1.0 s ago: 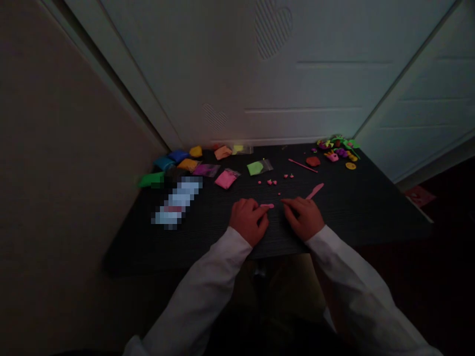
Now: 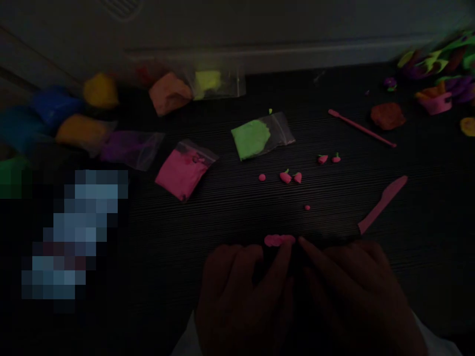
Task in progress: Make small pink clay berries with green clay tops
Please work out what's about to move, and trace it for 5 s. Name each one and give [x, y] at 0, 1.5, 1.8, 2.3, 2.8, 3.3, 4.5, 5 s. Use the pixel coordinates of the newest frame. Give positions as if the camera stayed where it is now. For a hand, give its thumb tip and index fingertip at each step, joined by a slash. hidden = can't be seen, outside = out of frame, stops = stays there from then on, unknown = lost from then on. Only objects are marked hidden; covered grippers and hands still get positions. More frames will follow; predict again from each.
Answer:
pink clay petal piece: [280, 240] [279, 241] [279, 241] [279, 241] [278, 241] [277, 241] [276, 241] [265, 237]
left hand: [280, 279]/[288, 243] [285, 275]/[286, 245] [282, 275]/[284, 246] [283, 274]/[285, 244] [281, 275]/[284, 245] [279, 272]/[282, 246] [276, 272]/[275, 247] [273, 273]/[273, 249]
right hand: [311, 273]/[299, 243] [303, 274]/[291, 246] [303, 276]/[290, 246] [303, 275]/[291, 248] [302, 274]/[290, 249] [299, 274]/[288, 249] [302, 263]/[293, 244] [299, 260]/[291, 234]

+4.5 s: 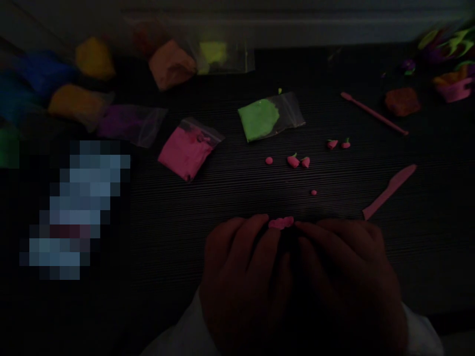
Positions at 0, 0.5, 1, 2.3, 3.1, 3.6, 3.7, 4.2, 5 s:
pink clay petal piece: [281, 223] [270, 219] [271, 218] [268, 217] [267, 218] [267, 219] stops
left hand: [280, 253]/[280, 229] [277, 253]/[277, 231] [269, 247]/[270, 223] [273, 249]/[269, 225] [273, 249]/[269, 226] [271, 252]/[270, 231] stops
right hand: [306, 244]/[297, 227] [303, 242]/[295, 217] [292, 235]/[278, 207] [287, 241]/[275, 215] [286, 243]/[273, 217] [286, 245]/[274, 220] [287, 245]/[274, 221] stops

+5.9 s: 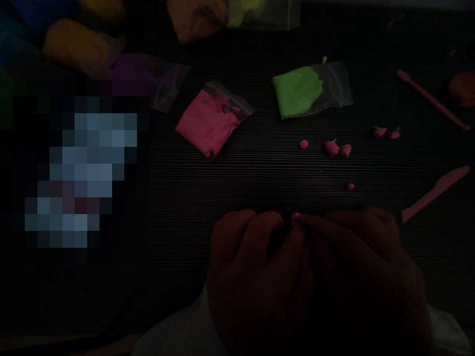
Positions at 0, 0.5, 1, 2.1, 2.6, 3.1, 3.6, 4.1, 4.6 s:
pink clay petal piece: [295, 217] [297, 217] [296, 219] [294, 222] [294, 223] [293, 224] [293, 225] stops
left hand: [302, 246]/[300, 227] [302, 246]/[301, 225] [303, 247]/[301, 230] [298, 248]/[298, 234] [296, 249]/[297, 234] [291, 252]/[293, 236] [289, 251]/[290, 237] [286, 254]/[287, 241] [278, 251]/[282, 235]
right hand: [317, 242]/[304, 219] [319, 241]/[308, 219] [317, 241]/[306, 220] [312, 240]/[303, 226] [310, 235]/[304, 219] [308, 236]/[306, 227] [305, 238]/[304, 231] [303, 238]/[303, 233] [299, 239]/[300, 227]

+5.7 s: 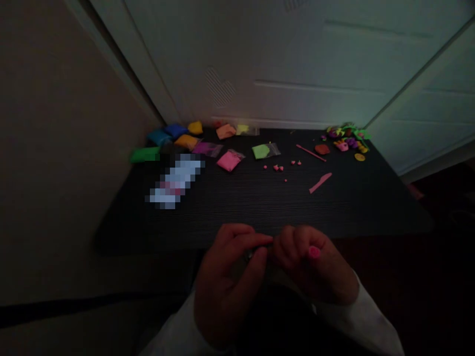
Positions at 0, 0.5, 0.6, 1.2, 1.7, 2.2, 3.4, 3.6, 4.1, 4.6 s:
pink clay petal piece: [314, 253] hidden hidden [321, 131] [275, 153] [272, 158] [276, 156] [272, 153] [269, 153] [277, 159]

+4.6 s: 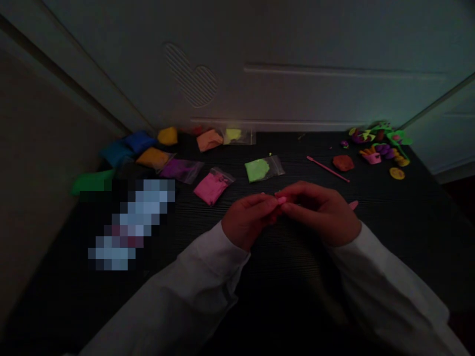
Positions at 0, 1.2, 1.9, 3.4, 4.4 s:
pink clay petal piece: [282, 200] [262, 186] [264, 186] [280, 203] [281, 206]
left hand: [277, 201]/[280, 200] [259, 189]/[256, 184] [261, 188]/[260, 182] [278, 205]/[276, 196] [279, 208]/[280, 203]
right hand: [285, 211]/[277, 196] [328, 166]/[326, 161] [324, 168]/[322, 164] [286, 209]/[281, 200] [287, 210]/[283, 203]

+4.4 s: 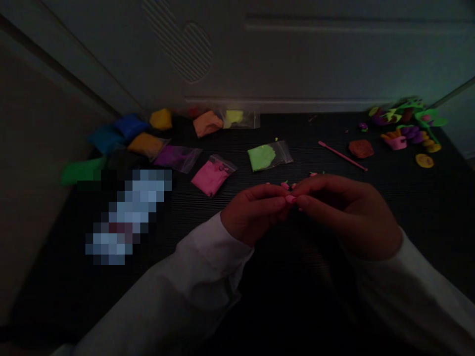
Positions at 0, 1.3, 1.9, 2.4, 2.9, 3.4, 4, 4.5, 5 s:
pink clay petal piece: [291, 200] [287, 200] [281, 189] [287, 192] [285, 194] [285, 191] [286, 194] stops
left hand: [288, 202]/[289, 196] [285, 199]/[284, 192] [279, 193]/[276, 178] [280, 194]/[279, 179] [282, 192]/[278, 181] [283, 193]/[284, 189] [283, 195]/[283, 187] [283, 197]/[282, 191] [283, 196]/[285, 194]
right hand: [299, 204]/[293, 197] [296, 205]/[291, 201] [292, 203]/[291, 192] [288, 205]/[286, 190] [289, 204]/[285, 192] [292, 204]/[288, 189] [293, 201]/[290, 195] [293, 202]/[290, 198] [296, 198]/[292, 198]

